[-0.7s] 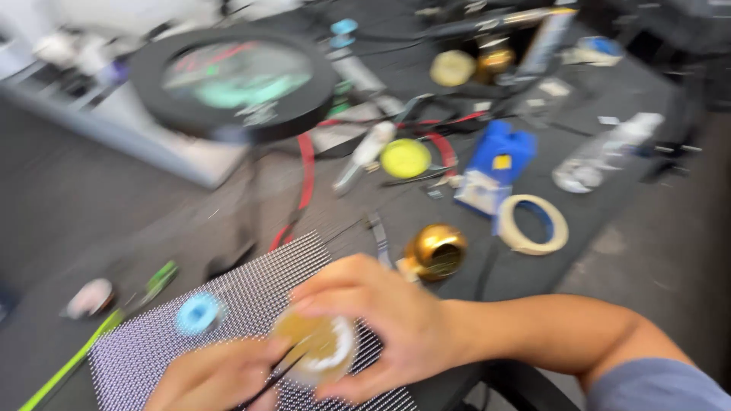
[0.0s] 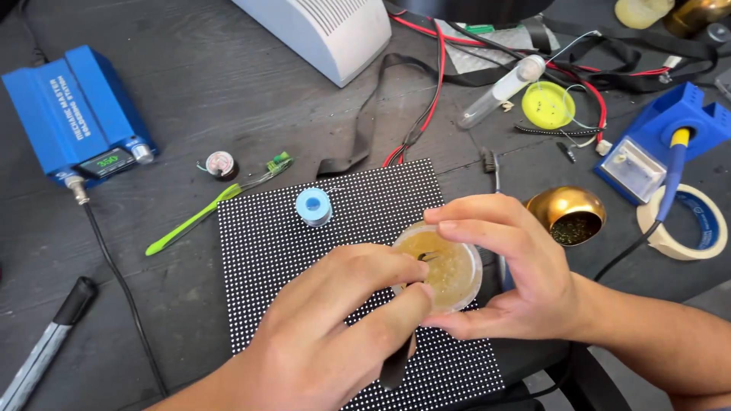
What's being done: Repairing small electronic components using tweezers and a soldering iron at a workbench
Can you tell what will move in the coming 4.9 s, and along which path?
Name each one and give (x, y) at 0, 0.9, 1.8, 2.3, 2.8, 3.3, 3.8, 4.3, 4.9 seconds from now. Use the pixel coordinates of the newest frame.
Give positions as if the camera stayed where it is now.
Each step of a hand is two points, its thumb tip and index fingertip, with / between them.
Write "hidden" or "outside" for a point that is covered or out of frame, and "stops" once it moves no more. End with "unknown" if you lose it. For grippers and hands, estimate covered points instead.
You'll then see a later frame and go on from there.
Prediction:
round clear tub of yellow flux: (437, 267) (434, 273) (434, 276) (435, 274) (415, 227) (402, 211) stops
black tweezers: (408, 322) (401, 326) (401, 324) (384, 314) (329, 310) (340, 295) (352, 307) (351, 311) (337, 296)
left hand: (414, 319)/(422, 299) (410, 314)/(419, 303) (409, 318)/(418, 306) (397, 317)/(408, 298) (350, 303)/(350, 300) (353, 295)/(357, 293) (365, 305)/(366, 297) (365, 306)/(365, 302) (348, 295)/(350, 288)
right hand: (424, 319)/(449, 230) (421, 326)/(447, 235) (421, 329)/(450, 237) (423, 330)/(451, 233) (413, 267)/(424, 187) (410, 247)/(412, 179) (440, 368)/(457, 337) (431, 391)/(448, 348) (431, 390)/(443, 353)

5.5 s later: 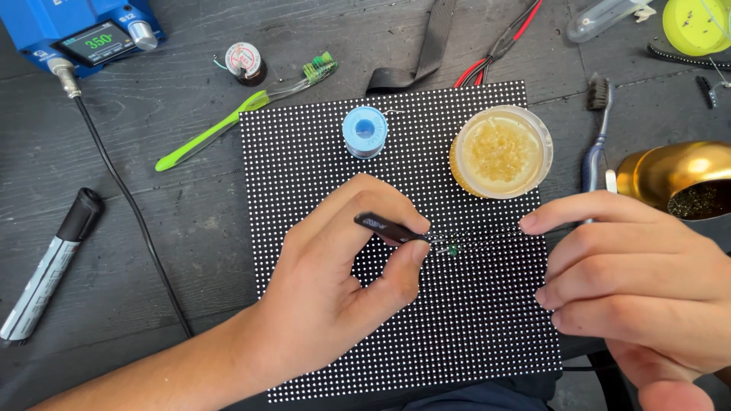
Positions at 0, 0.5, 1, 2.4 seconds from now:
black tweezers: (400, 233) (400, 238) (399, 244) (414, 245)
left hand: (420, 245)/(421, 231) (414, 251)/(403, 226) (418, 255)/(406, 235) (424, 262)/(427, 242)

